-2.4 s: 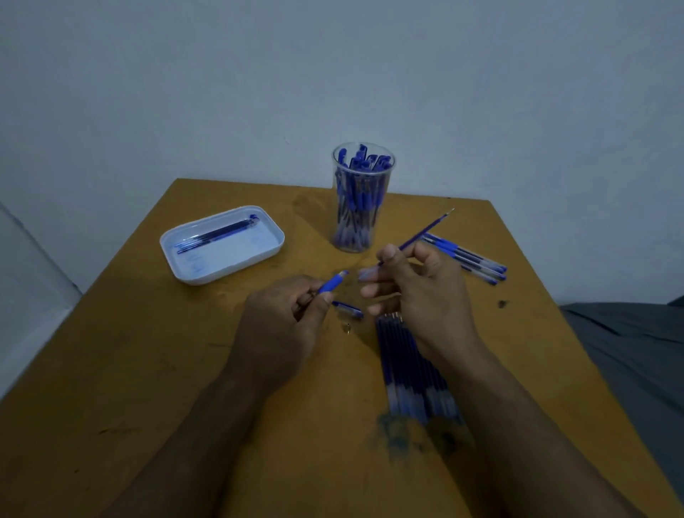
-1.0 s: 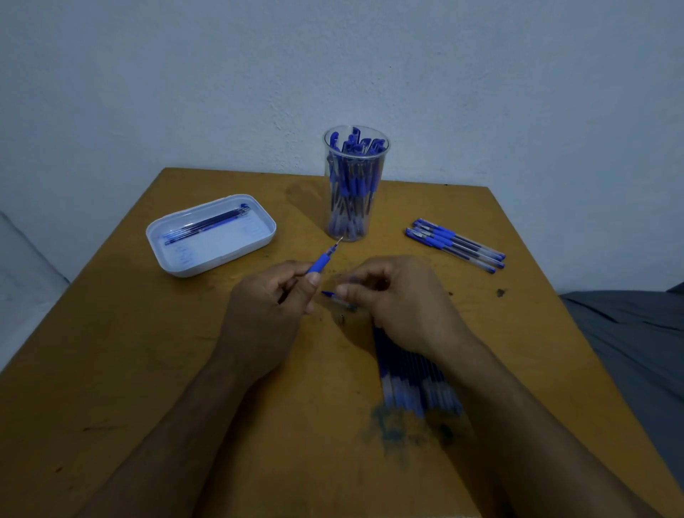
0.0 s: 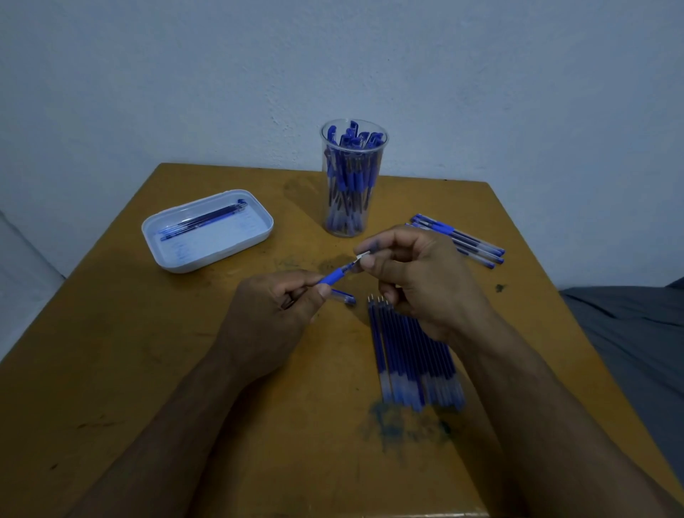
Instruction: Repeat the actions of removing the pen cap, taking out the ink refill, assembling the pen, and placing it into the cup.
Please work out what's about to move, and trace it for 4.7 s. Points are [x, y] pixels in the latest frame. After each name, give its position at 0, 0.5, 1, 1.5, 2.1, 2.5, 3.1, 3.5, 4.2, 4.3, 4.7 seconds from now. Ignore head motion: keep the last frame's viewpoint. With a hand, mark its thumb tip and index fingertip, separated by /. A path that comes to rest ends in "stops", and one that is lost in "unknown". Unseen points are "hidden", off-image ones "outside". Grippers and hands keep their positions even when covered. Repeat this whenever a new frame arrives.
blue-grip pen: [325, 282] [325, 283] [326, 284] [326, 282] [324, 283] [319, 278] [302, 260] [320, 272] [327, 275] [327, 276] [326, 280]
clear pen cap with blue clip: [343, 296] [343, 296] [343, 296] [343, 296] [343, 296] [343, 296] [338, 279] [374, 234] [356, 252] [354, 255] [352, 261]
metal pen tip cone: [362, 256] [350, 269] [354, 269] [354, 267] [351, 271] [351, 259] [325, 238] [347, 254] hidden hidden hidden
left hand: [326, 285]/[337, 276] [325, 287]/[333, 273] [326, 289]/[333, 274] [325, 286]/[331, 274] [328, 291]/[332, 267] [322, 285]/[324, 263] [300, 264]/[304, 247] [316, 278]/[326, 259] [325, 284]/[330, 262] [322, 286]/[330, 264] [320, 289]/[329, 269]
right hand: [365, 258]/[361, 253] [357, 259]/[362, 277] [357, 245]/[364, 285] [355, 266]/[352, 265] [355, 262]/[353, 269] [348, 264]/[345, 247] [343, 280]/[349, 275] [379, 241]/[385, 234] [363, 256]/[362, 242] [363, 258]/[362, 245] [355, 263]/[358, 252]

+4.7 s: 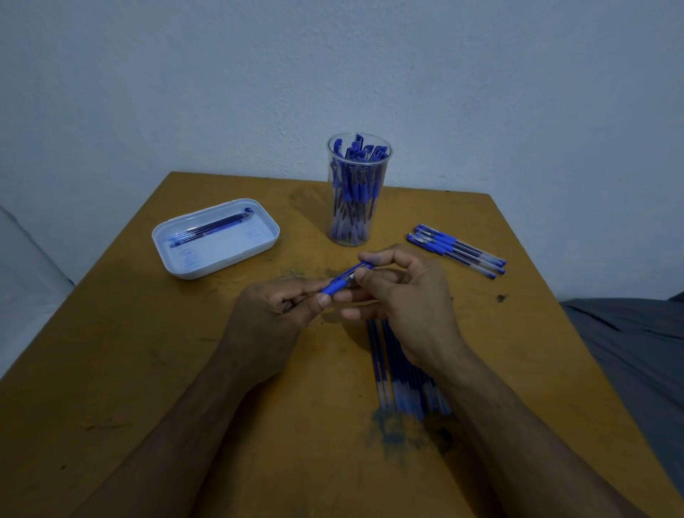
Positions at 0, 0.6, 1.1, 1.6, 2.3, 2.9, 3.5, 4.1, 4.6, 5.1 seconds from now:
blue-grip pen: [330, 288] [386, 180] [370, 98] [350, 186] hidden hidden hidden hidden hidden hidden
clear pen cap with blue clip: [357, 270] [423, 128] [387, 42] hidden hidden hidden hidden hidden hidden hidden
blue-grip pen: [451, 257] [451, 257] [451, 257] [444, 250] [438, 243] [426, 241] [325, 326] [332, 307] [331, 307] [320, 286]
clear pen cap with blue clip: [416, 239] [416, 239] [416, 239] [418, 239] [420, 238] [405, 232] [356, 280] [354, 287] [354, 293] [371, 266]
left hand: [325, 297]/[334, 277] [337, 285]/[332, 256] [336, 283]/[335, 263] [335, 283]/[334, 264] [336, 281]/[335, 261] [336, 284]/[334, 260] [342, 305]/[344, 313] [340, 309]/[334, 337] [339, 308]/[347, 326] [321, 280]/[334, 288]
right hand: [359, 272]/[362, 261] [409, 139]/[418, 117] [382, 62]/[383, 42] [351, 142]/[360, 158] [440, 249]/[440, 240] [423, 245]/[423, 236] [338, 286]/[348, 284] [345, 285]/[344, 289] [350, 285]/[350, 290] [375, 259]/[373, 265]

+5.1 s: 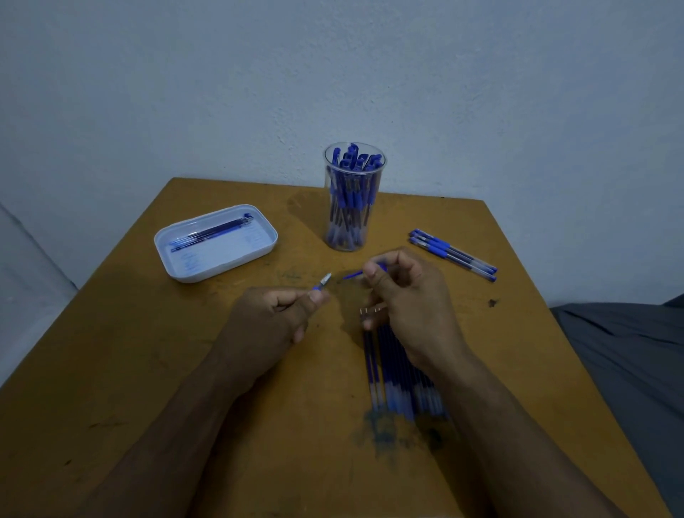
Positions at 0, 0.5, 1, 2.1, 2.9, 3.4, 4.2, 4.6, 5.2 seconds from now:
blue-grip pen: [314, 290] [297, 285] [312, 302] [324, 315] [325, 314] [324, 313] [314, 302] [321, 303] [324, 305]
clear pen cap with blue clip: [362, 272] [333, 314] stops
metal pen tip cone: [326, 279] [312, 267] [333, 286] [348, 304] [351, 300] [361, 288] [347, 317] [340, 331] [340, 331]
blue ink refill: hidden hidden hidden hidden hidden [350, 299] [337, 287] [347, 284] [371, 271]
left hand: [316, 285]/[328, 292] [301, 284]/[302, 277] [318, 305]/[317, 297] [328, 319]/[330, 315] [328, 317]/[330, 312] [327, 316]/[328, 311] [316, 304]/[316, 303] [318, 308]/[324, 302] [319, 311]/[324, 307]
right hand: [368, 264]/[366, 270] [336, 309]/[337, 310] [354, 275]/[350, 295] [345, 303]/[343, 294] [349, 306]/[345, 294] [364, 287]/[362, 284] [332, 327]/[336, 321] [345, 287]/[338, 294] [376, 271]/[372, 262]

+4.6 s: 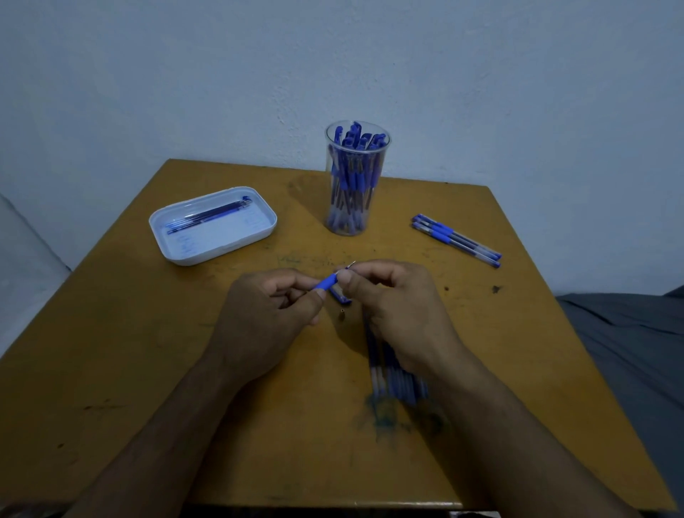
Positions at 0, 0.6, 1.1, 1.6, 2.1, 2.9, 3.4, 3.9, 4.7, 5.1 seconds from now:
blue-grip pen: [322, 285] [325, 288] [319, 287] [320, 289] [322, 290] [308, 274] [90, 214] [12, 211] [172, 213] [297, 269]
blue ink refill: [348, 267] [374, 253] [395, 312] [383, 313] [380, 314] [371, 307] hidden hidden [404, 343] [404, 343]
blue ink refill: hidden hidden hidden hidden hidden hidden [181, 220] [179, 227] [242, 230] [354, 243]
left hand: [318, 291]/[325, 286] [320, 294]/[325, 290] [316, 290]/[320, 290] [316, 291]/[320, 292] [319, 292]/[322, 292] [305, 276]/[308, 277] [86, 219]/[98, 220] [11, 217]/[14, 213] [171, 217]/[174, 214] [296, 274]/[301, 270]
right hand: [347, 270]/[339, 277] [379, 254]/[375, 244] [380, 289]/[380, 286] [383, 309]/[381, 307] [382, 312]/[384, 315] [367, 306]/[370, 303] [215, 221]/[208, 212] [201, 216]/[201, 217] [246, 229]/[239, 221] [344, 247]/[342, 264]

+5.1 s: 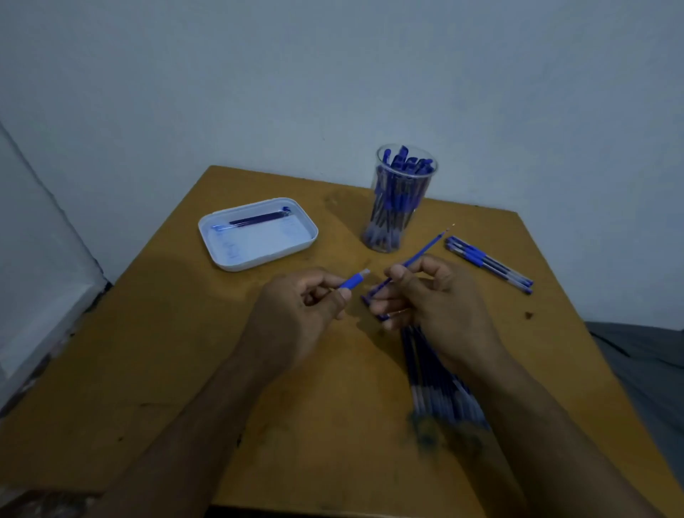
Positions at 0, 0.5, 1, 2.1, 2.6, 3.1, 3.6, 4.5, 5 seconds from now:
blue-grip pen: [347, 284] [379, 302] [378, 302] [374, 295] [379, 302] stops
metal pen tip cone: [381, 331] [381, 331] [381, 331] hidden [409, 284] [404, 290] [403, 289] [398, 292] [398, 291]
blue ink refill: [407, 264] [452, 271] [444, 269] [397, 281] hidden hidden hidden hidden hidden
left hand: [346, 289]/[352, 286] [379, 308]/[386, 301] [377, 307]/[386, 300] [369, 300]/[376, 298] [374, 309]/[383, 300] [373, 308]/[382, 300] [373, 308]/[382, 298] [375, 308]/[384, 298] [373, 308]/[383, 290]
right hand: [395, 267]/[390, 282] [442, 264]/[431, 276] [428, 267]/[417, 280] [398, 300]/[394, 301] [416, 283]/[413, 281] [414, 272]/[411, 301] [408, 286]/[401, 282] [402, 278]/[406, 302] [403, 285]/[403, 291]

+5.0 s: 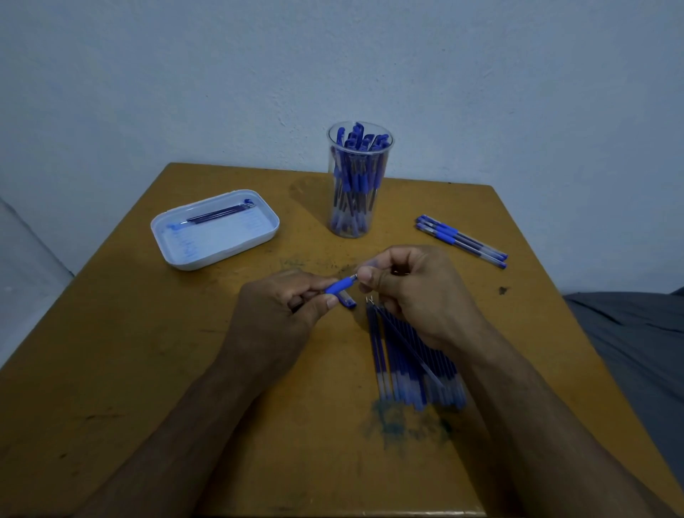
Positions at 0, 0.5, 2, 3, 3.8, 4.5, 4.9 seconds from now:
blue-grip pen: [333, 288] [312, 270] [332, 279] [352, 266] [388, 46] [355, 167] hidden
clear pen cap with blue clip: [346, 300] [333, 290] [360, 260] [379, 242] outside hidden hidden
metal pen tip cone: [357, 276] [335, 252] hidden hidden hidden hidden hidden
left hand: [331, 296]/[340, 276] [311, 276]/[313, 260] [330, 286]/[333, 262] [313, 301]/[326, 259] [333, 275]/[328, 252] stops
right hand: [361, 268]/[362, 276] [338, 287]/[355, 290] [365, 256]/[371, 247] [374, 242]/[382, 224] outside [368, 125]/[367, 125] [443, 224]/[441, 222]

